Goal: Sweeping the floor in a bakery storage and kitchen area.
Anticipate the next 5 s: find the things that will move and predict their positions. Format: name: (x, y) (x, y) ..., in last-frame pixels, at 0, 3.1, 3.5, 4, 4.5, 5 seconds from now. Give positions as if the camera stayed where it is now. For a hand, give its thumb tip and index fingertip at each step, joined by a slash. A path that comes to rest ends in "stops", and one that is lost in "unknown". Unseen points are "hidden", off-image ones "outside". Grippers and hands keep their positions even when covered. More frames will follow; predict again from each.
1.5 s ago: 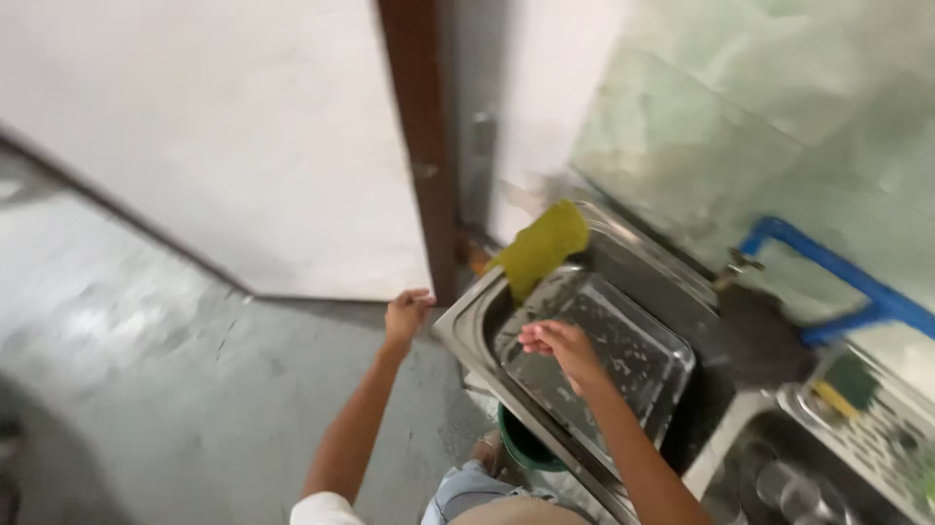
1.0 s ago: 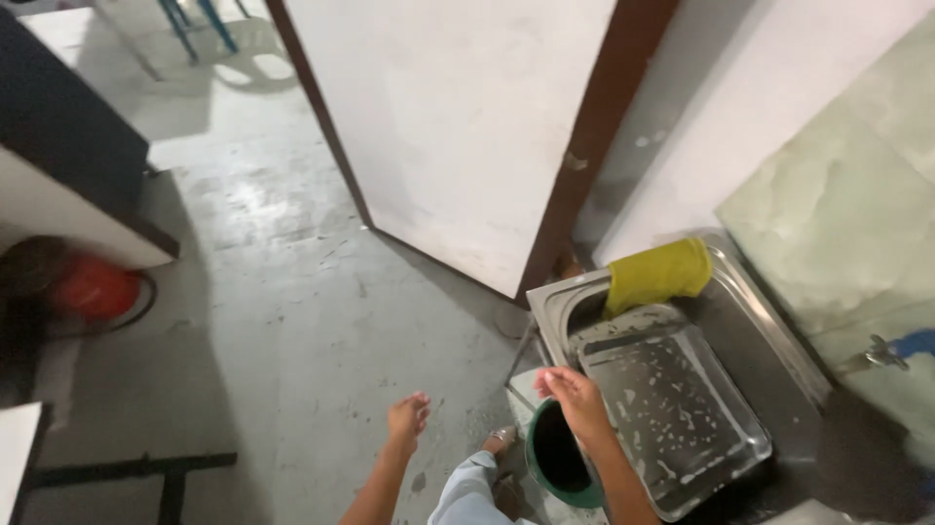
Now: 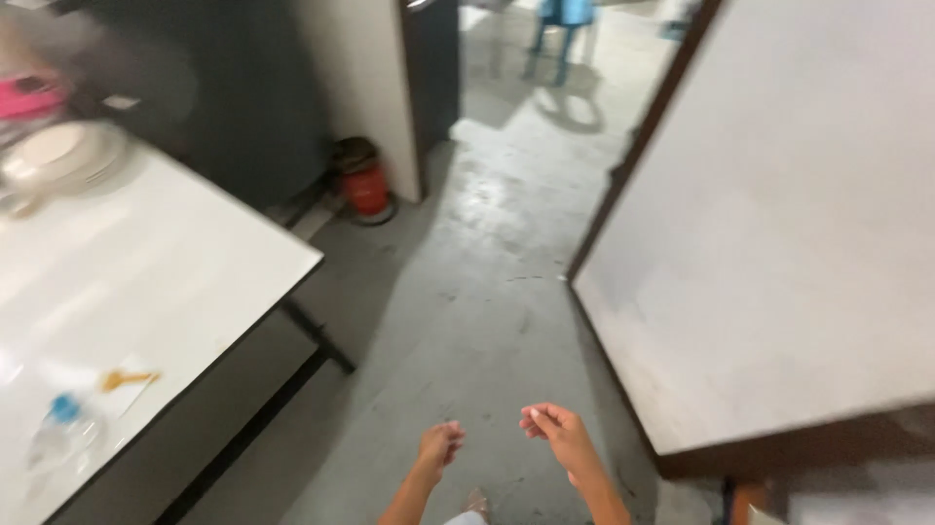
left hand: (457, 425)/(458, 423) (494, 220)/(496, 224) (494, 196)/(495, 201) (524, 183)/(525, 191) (552, 189)/(551, 195) (577, 149)/(575, 157)
right hand: (536, 411)/(524, 415) (566, 239)/(566, 238) (513, 160)/(510, 165) (535, 129)/(532, 134) (587, 126)/(582, 132) (592, 133)/(588, 137)

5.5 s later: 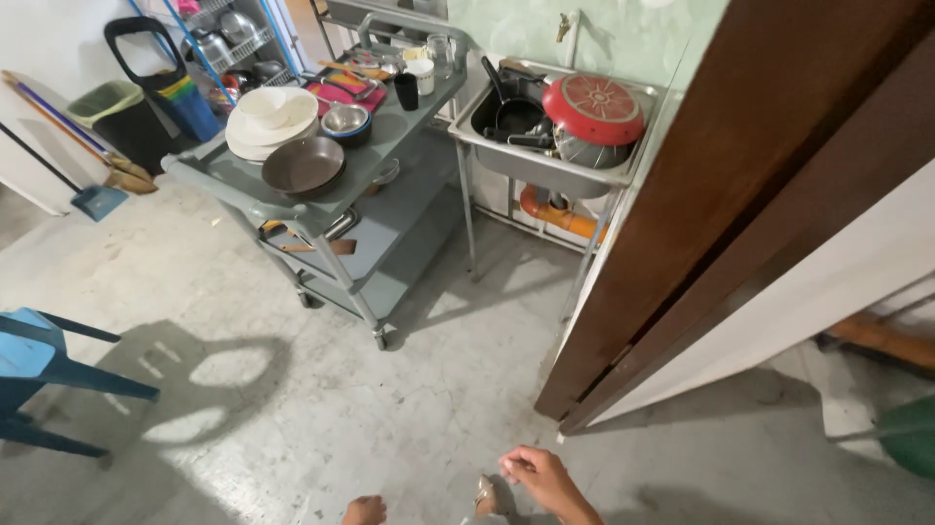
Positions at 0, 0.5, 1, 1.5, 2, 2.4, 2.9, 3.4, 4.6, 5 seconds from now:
left hand: (394, 484)/(395, 483) (364, 515)/(372, 518) (299, 474)/(324, 485) (235, 438)/(244, 440) (217, 356)/(226, 360) (169, 264)/(176, 267) (111, 203)/(114, 206) (120, 165)/(123, 170) (44, 83)/(46, 87) (14, 57)/(16, 58)
right hand: (509, 461)/(503, 462) (476, 523)/outside (386, 484)/(383, 488) (235, 388)/(235, 390) (191, 317)/(196, 319) (121, 231)/(125, 232) (91, 182)/(94, 186) (83, 142)/(87, 148) (54, 68)/(61, 73) (3, 38)/(11, 43)

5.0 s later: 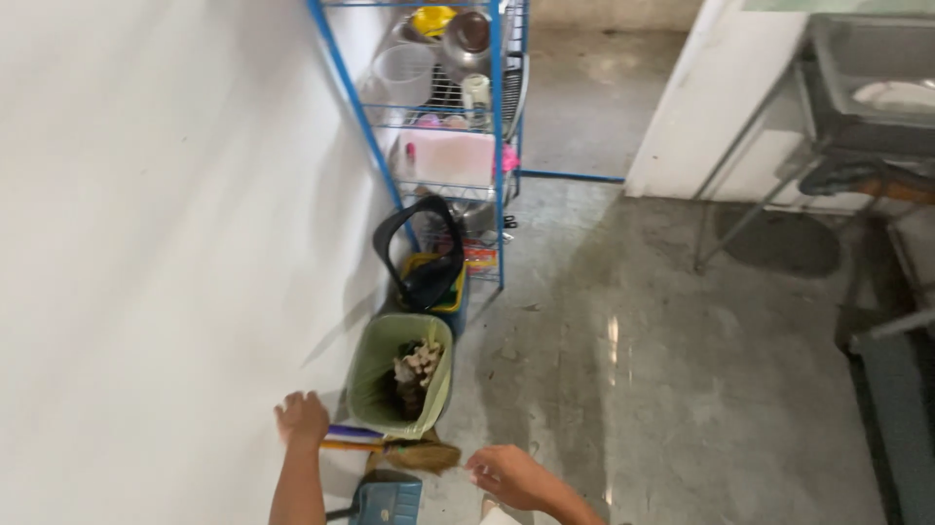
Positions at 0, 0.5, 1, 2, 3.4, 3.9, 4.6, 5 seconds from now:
straw broom with blue handle: (374, 436) (372, 440) (376, 437) (516, 468) outside outside outside outside
left hand: (317, 407)/(309, 401) (316, 421)/(310, 418) (314, 428)/(309, 424) outside outside outside outside outside
right hand: (473, 478)/(471, 470) (543, 467)/(544, 463) (481, 507)/(483, 496) outside outside outside outside outside

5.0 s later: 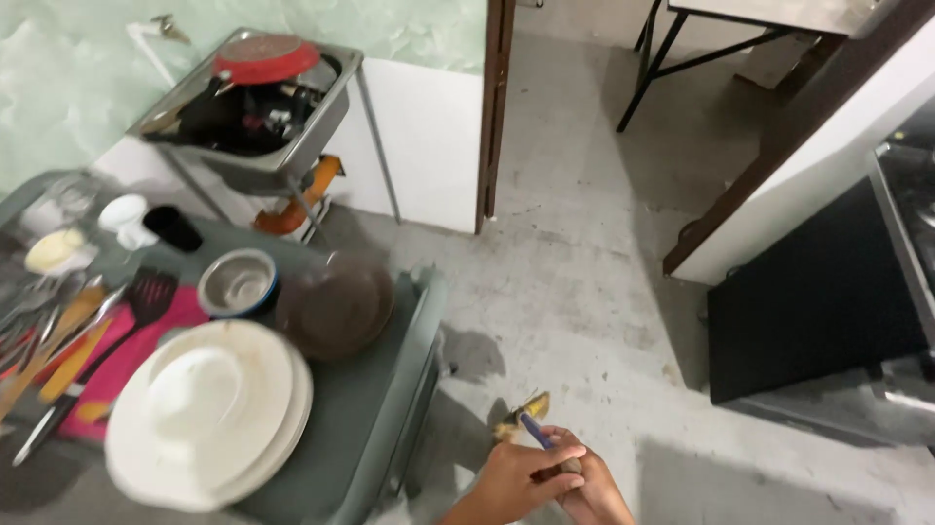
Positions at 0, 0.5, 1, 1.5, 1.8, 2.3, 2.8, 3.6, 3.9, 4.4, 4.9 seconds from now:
straw broom with blue handle: (533, 429) (557, 275) (586, 177) (594, 113) (577, 145) (570, 111) (564, 85) (556, 106) (562, 73) (528, 99) (537, 63)
left hand: (576, 480)/(577, 446) (599, 286)/(605, 282) (629, 181)/(619, 181) (618, 117)/(606, 125) (601, 77)/(593, 85) (589, 89)/(581, 96) (585, 81)/(581, 87) (575, 90)/(572, 97) (575, 82)/(573, 89) (556, 79)/(555, 84) (509, 54)/(494, 57)
right hand: (568, 438)/(546, 434) (588, 301)/(569, 306) (606, 209)/(594, 220) (600, 134)/(603, 128) (591, 153)/(594, 154) unknown

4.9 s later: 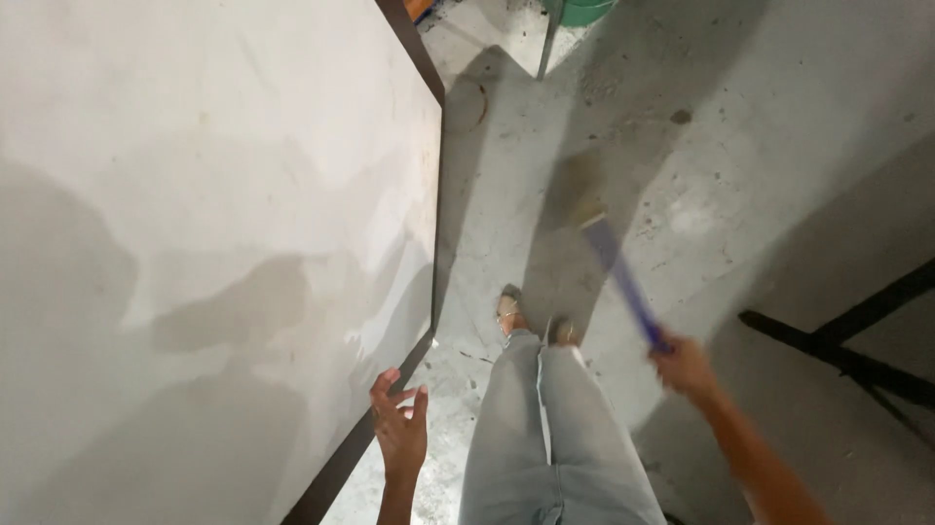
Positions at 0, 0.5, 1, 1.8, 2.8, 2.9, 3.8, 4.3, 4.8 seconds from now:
straw broom with blue handle: (611, 260) (502, 265) (572, 149) (621, 48) (593, 178) (608, 184) (566, 368) (730, 197) (649, 352)
left hand: (425, 389)/(394, 369) (442, 371)/(414, 363) (508, 317)/(485, 310) (543, 257)/(524, 246) (564, 225)/(551, 214) (562, 223)/(548, 214) (594, 99)/(588, 102) (604, 77)/(600, 77) (664, 87)/(661, 86)
right hand: (651, 347)/(649, 334) (559, 254)/(556, 255) (641, 187)/(638, 191) (674, 125)/(667, 121) (668, 244)/(651, 229) (678, 240)/(663, 230) (574, 389)/(585, 392) (701, 191)/(700, 199) (566, 362)/(568, 365)

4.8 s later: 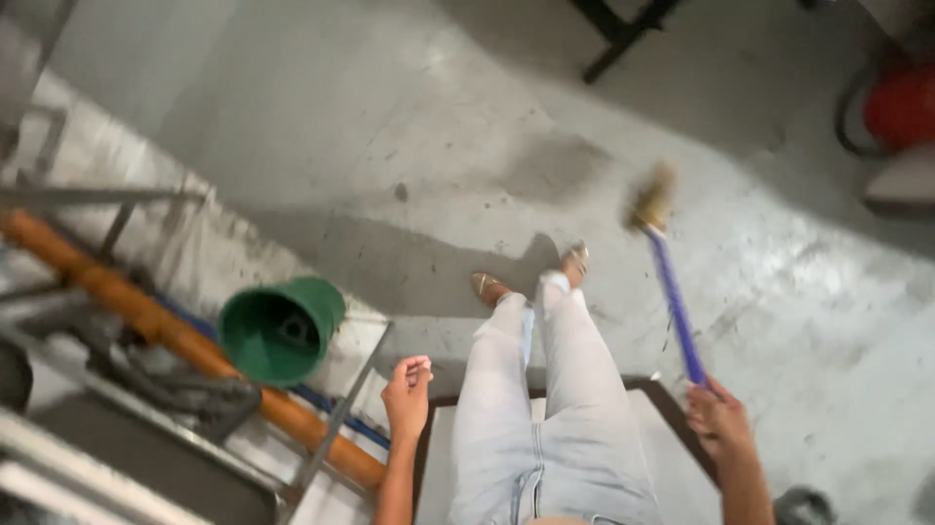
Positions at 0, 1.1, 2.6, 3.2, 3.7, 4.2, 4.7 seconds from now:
straw broom with blue handle: (665, 274) (720, 336) (764, 297) (799, 122) (899, 396) (856, 96) (932, 288)
left hand: (426, 366)/(424, 362) (516, 270)/(513, 269) (832, 7)/outside outside outside outside outside
right hand: (691, 386)/(690, 369) (696, 448)/(709, 430) (714, 319)/(711, 325) (789, 270)/(800, 247) (838, 393)/(830, 399) (818, 185)/(821, 180) (884, 328)/(871, 327)

